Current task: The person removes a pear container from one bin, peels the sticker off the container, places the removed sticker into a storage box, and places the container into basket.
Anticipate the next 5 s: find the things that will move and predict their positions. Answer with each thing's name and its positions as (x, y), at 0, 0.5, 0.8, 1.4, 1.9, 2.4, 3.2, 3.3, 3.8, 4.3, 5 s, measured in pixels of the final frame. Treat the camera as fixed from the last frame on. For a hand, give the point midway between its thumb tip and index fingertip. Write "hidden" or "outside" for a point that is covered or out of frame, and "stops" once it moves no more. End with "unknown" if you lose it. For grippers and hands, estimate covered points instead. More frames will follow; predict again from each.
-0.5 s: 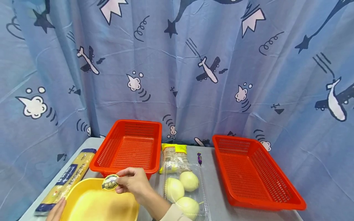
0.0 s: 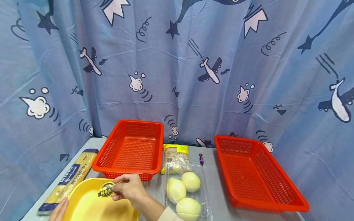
round black and yellow sticker: (107, 190) (106, 195) (105, 197) (103, 200) (105, 205) (105, 205) (105, 207) stops
right hand: (119, 185) (117, 190) (117, 191) (115, 195) (115, 198) (118, 200) (118, 202) (118, 202) (116, 200) (112, 194) (122, 181)

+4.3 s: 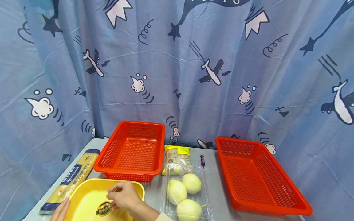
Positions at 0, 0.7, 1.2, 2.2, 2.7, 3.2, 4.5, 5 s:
right hand: (113, 194) (123, 182) (136, 178) (167, 169) (181, 170) (203, 166) (211, 172) (210, 175)

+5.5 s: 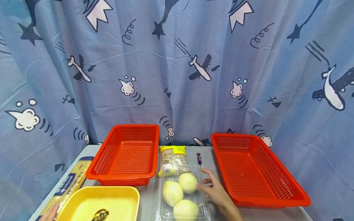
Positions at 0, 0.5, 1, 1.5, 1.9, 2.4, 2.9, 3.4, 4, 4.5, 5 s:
right hand: (204, 176) (203, 177) (203, 178) (202, 177) (202, 177) (200, 180) (199, 182) stops

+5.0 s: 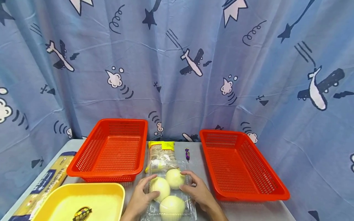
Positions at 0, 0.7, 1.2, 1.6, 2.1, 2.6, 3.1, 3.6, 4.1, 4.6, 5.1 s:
clear plastic container of pears: (169, 191) (171, 189) (168, 188) (163, 185) (156, 175) (144, 159) (129, 148) (120, 143) (118, 142) (115, 146) (114, 149)
left hand: (165, 183) (166, 180) (162, 179) (157, 174) (151, 161) (139, 145) (125, 135) (117, 132) (114, 133) (112, 137) (110, 142)
right hand: (186, 179) (188, 175) (186, 175) (181, 172) (175, 160) (164, 147) (148, 137) (140, 133) (135, 134) (133, 138) (131, 142)

